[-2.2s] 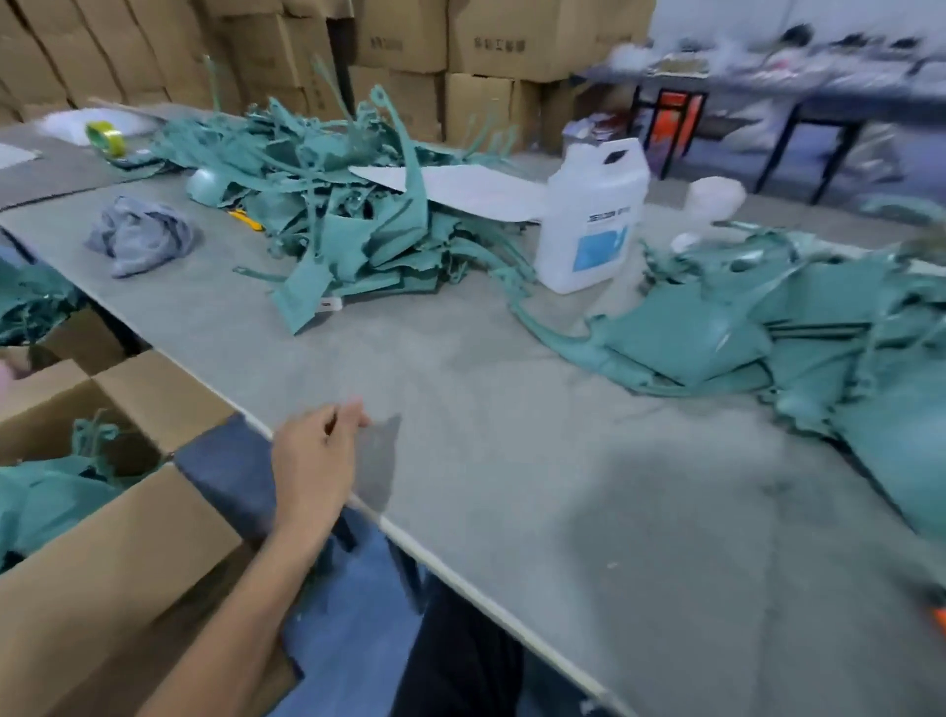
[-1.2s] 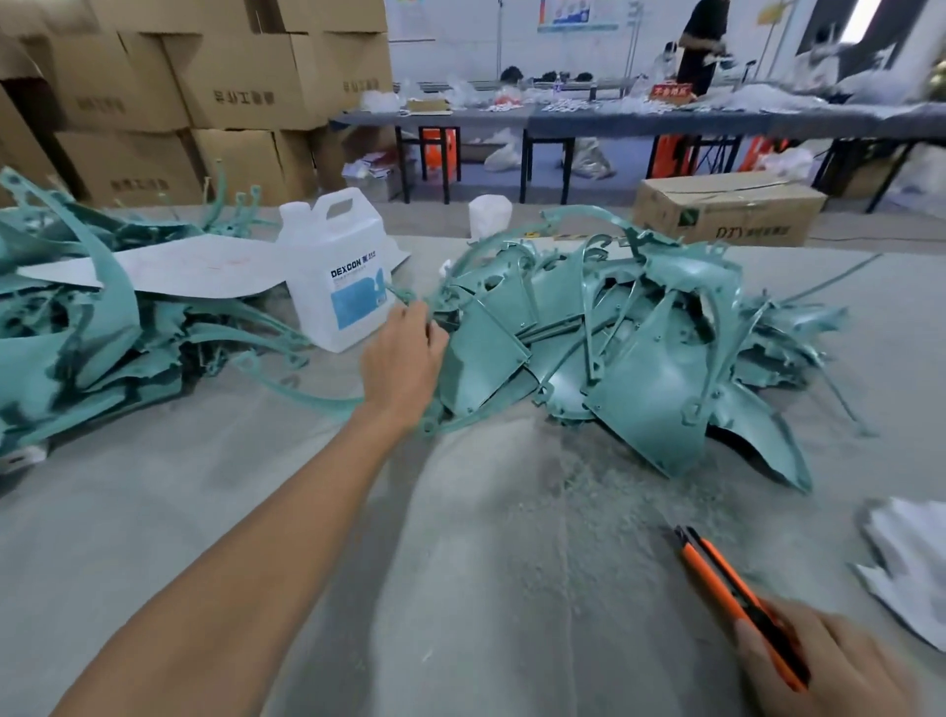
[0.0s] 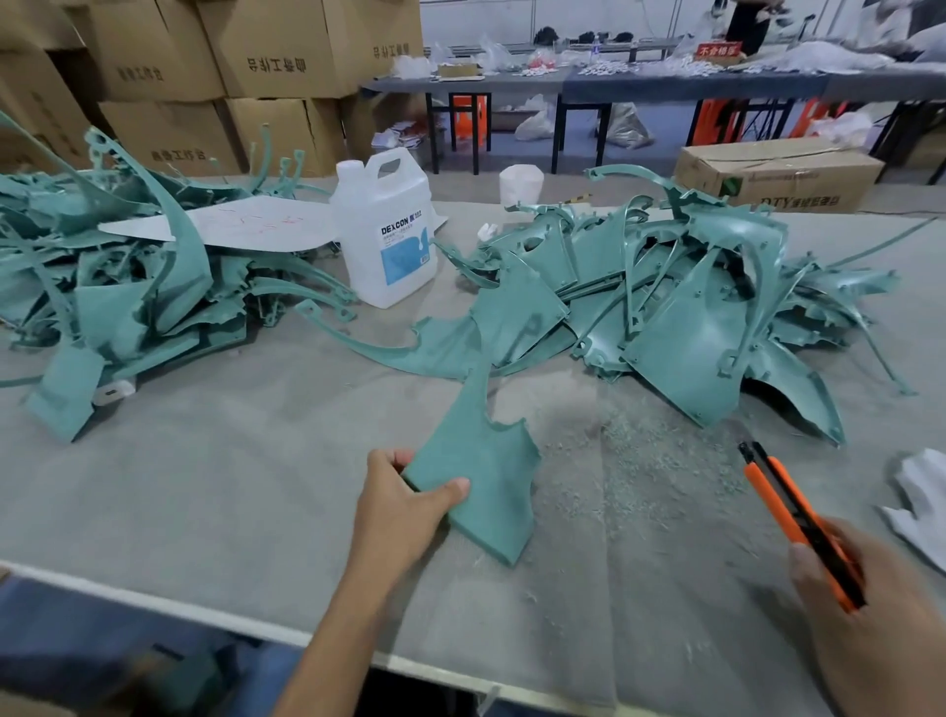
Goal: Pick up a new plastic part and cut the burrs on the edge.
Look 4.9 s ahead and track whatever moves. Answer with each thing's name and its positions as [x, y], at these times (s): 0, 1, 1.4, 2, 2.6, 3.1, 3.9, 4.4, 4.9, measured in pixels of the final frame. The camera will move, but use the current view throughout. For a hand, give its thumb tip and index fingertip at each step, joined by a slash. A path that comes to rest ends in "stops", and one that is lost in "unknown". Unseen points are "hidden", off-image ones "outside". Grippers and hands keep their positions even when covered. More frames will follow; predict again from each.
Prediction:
green plastic part: [480, 466] [505, 470] [488, 481] [489, 481] [435, 411] [465, 460] [457, 443] [477, 471] [473, 458]
orange utility knife: [801, 525] [676, 532] [606, 550] [606, 511] [700, 474] [580, 516] [648, 428] [622, 428] [600, 444]
left hand: [464, 476]/[419, 466] [484, 507]/[501, 466] [468, 514]/[486, 463] [443, 523]/[479, 458] [417, 468]/[448, 433] [430, 505]/[464, 440] [423, 501]/[443, 429] [412, 529]/[459, 451] [414, 515]/[456, 441]
right hand: [793, 547]/[796, 535] [685, 595]/[674, 535] [658, 627]/[626, 541] [640, 567]/[619, 512] [720, 519]/[708, 506] [624, 577]/[582, 503] [677, 476]/[651, 439] [643, 457]/[614, 415] [638, 494]/[603, 441]

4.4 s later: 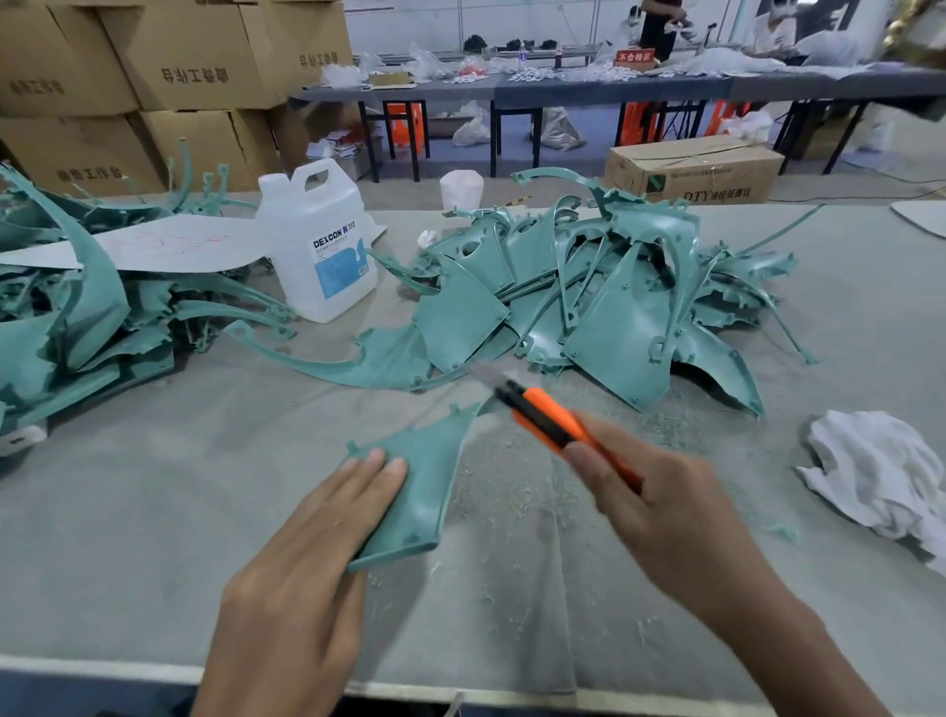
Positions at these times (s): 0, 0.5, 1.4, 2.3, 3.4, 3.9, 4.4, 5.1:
green plastic part: [417, 480] [413, 468] [391, 480] [355, 448] [429, 501] stops
orange utility knife: [554, 421] [531, 439] [619, 431] [568, 409] [510, 500] [559, 426] [513, 465] [577, 424]
left hand: [355, 547]/[395, 462] [357, 533]/[394, 453] [307, 550]/[361, 477] [346, 509]/[356, 482] [472, 519]/[421, 471] stops
right hand: [574, 448]/[547, 410] [567, 484]/[534, 437] [623, 428]/[614, 434] [570, 424]/[556, 401] [512, 523]/[512, 491] [566, 444]/[558, 391] [514, 486]/[503, 430] [586, 445]/[584, 402]

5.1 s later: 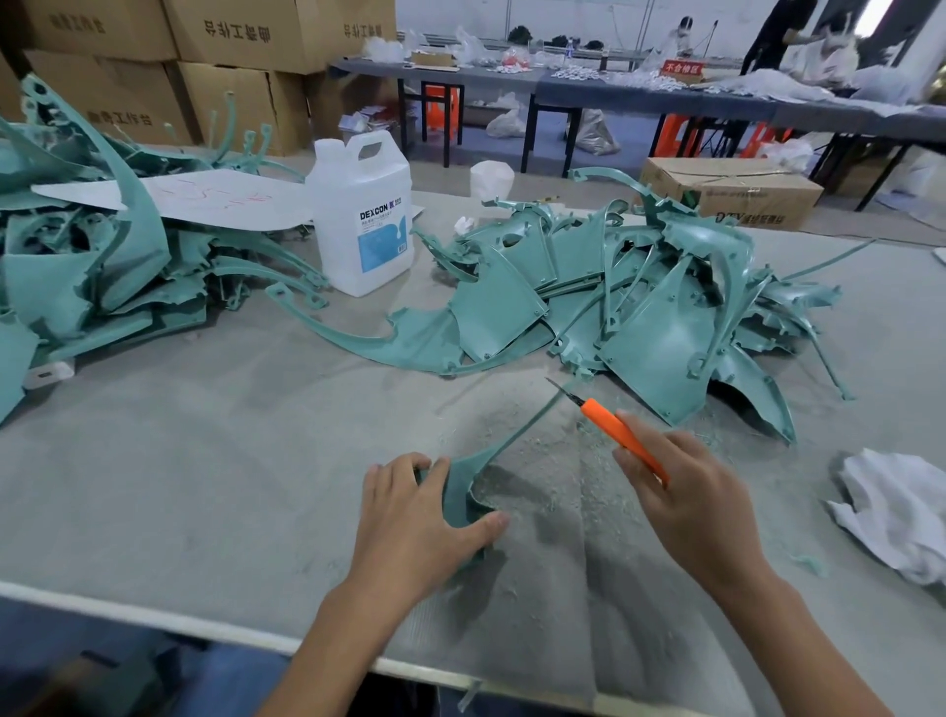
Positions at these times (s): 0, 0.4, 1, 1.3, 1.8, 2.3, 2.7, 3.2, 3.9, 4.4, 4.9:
green plastic part: [460, 491] [460, 490] [333, 514] [330, 509] [334, 424] [340, 412] [336, 423] [318, 462] [445, 496] [479, 480] [478, 481]
orange utility knife: [616, 430] [615, 439] [627, 460] [618, 469] [594, 475] [585, 479] [579, 481] [593, 480] [676, 465] [563, 507] [564, 511]
left hand: [504, 511]/[449, 457] [503, 512]/[453, 458] [492, 421]/[479, 404] [495, 429]/[493, 439] [490, 446]/[497, 448] [491, 449]/[495, 453] [487, 448]/[494, 454] [499, 427]/[502, 452] [465, 442]/[429, 450] [520, 513]/[449, 431] [525, 521]/[446, 439]
right hand: [625, 453]/[626, 409] [620, 465]/[623, 417] [624, 493]/[628, 456] [617, 492]/[627, 458] [598, 499]/[606, 464] [583, 509]/[595, 473] [581, 510]/[591, 480] [597, 499]/[604, 468] [669, 491]/[684, 463] [568, 526]/[556, 475] [571, 529]/[559, 475]

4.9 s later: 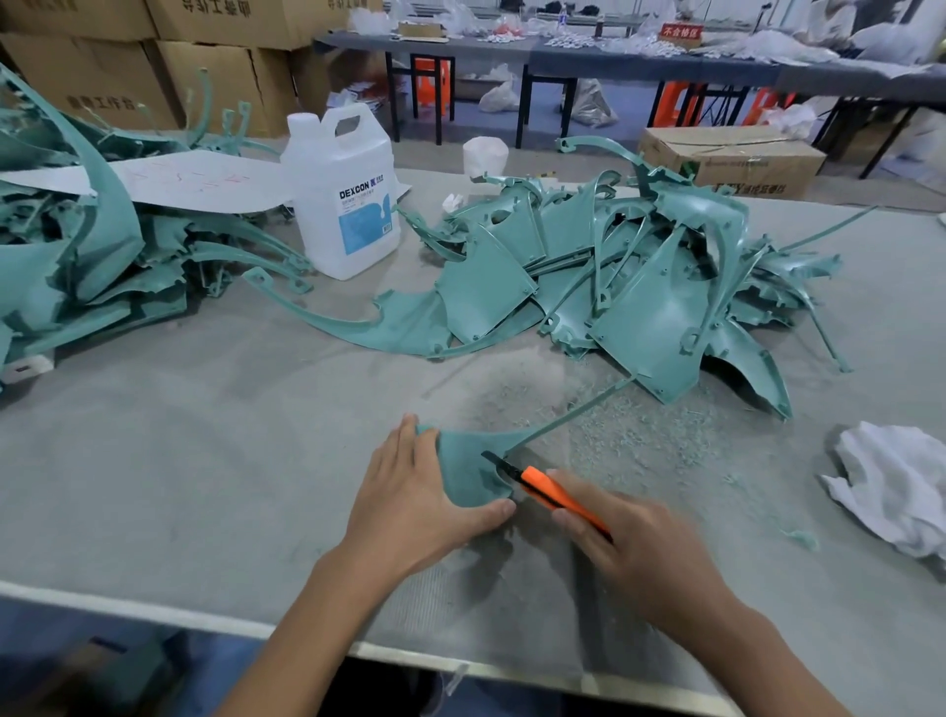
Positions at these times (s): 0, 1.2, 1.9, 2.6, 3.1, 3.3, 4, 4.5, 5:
green plastic part: [466, 464] [464, 455] [459, 459] [474, 431] [481, 435] [480, 440] [436, 424] [456, 427] [464, 421]
orange utility knife: [551, 492] [576, 503] [583, 494] [574, 506] [598, 481] [621, 469] [666, 451] [567, 478] [597, 447]
left hand: [512, 503]/[434, 422] [493, 501]/[439, 417] [478, 524]/[430, 419] [509, 474]/[437, 405] [509, 489]/[446, 407] [480, 482]/[449, 434] [379, 436]/[388, 428] [414, 455]/[431, 437] [428, 446]/[438, 438]
right hand: [559, 511]/[547, 456] [580, 521]/[586, 515] [586, 512]/[598, 515] [581, 519]/[590, 521] [599, 501]/[609, 505] [625, 490]/[623, 487] [678, 474]/[659, 486] [580, 510]/[560, 489] [610, 481]/[591, 470]

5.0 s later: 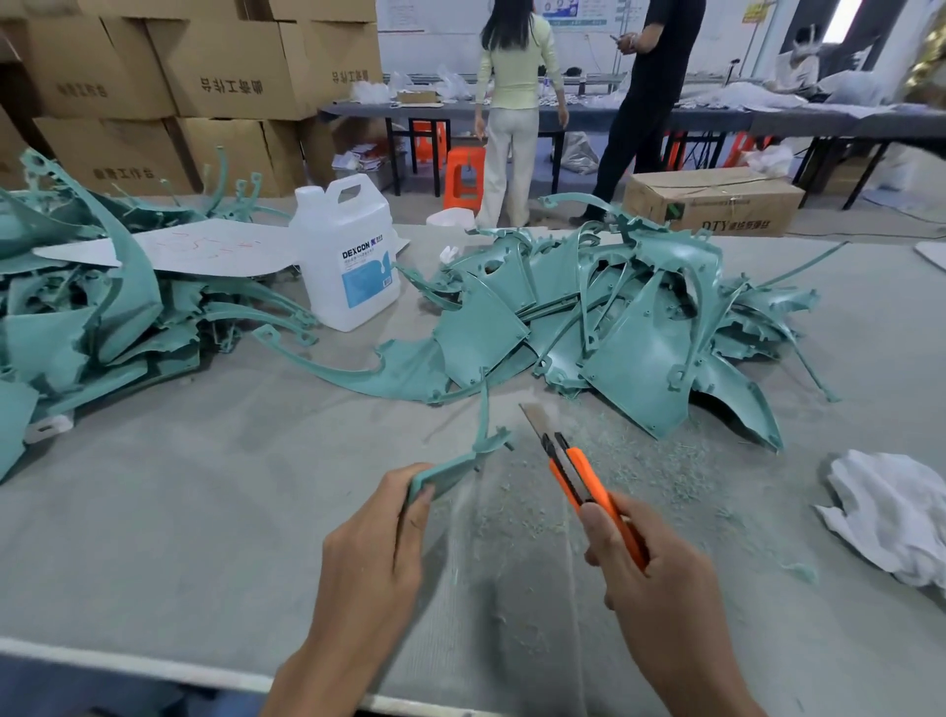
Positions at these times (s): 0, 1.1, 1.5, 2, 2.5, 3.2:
green plastic part: [458, 464] [481, 467] [534, 468] [501, 443] [466, 483] [468, 501]
orange utility knife: [582, 485] [597, 481] [629, 431] [625, 501] [514, 568] [499, 516]
left hand: [424, 489]/[434, 482] [460, 482]/[454, 495] [522, 484]/[520, 439] [481, 480]/[447, 472] [452, 481]/[425, 471] [456, 490]/[439, 490]
right hand: [595, 518]/[578, 507] [598, 500]/[586, 497] [574, 477]/[612, 454] [604, 488]/[589, 488] [511, 557]/[493, 557] [491, 513]/[467, 493]

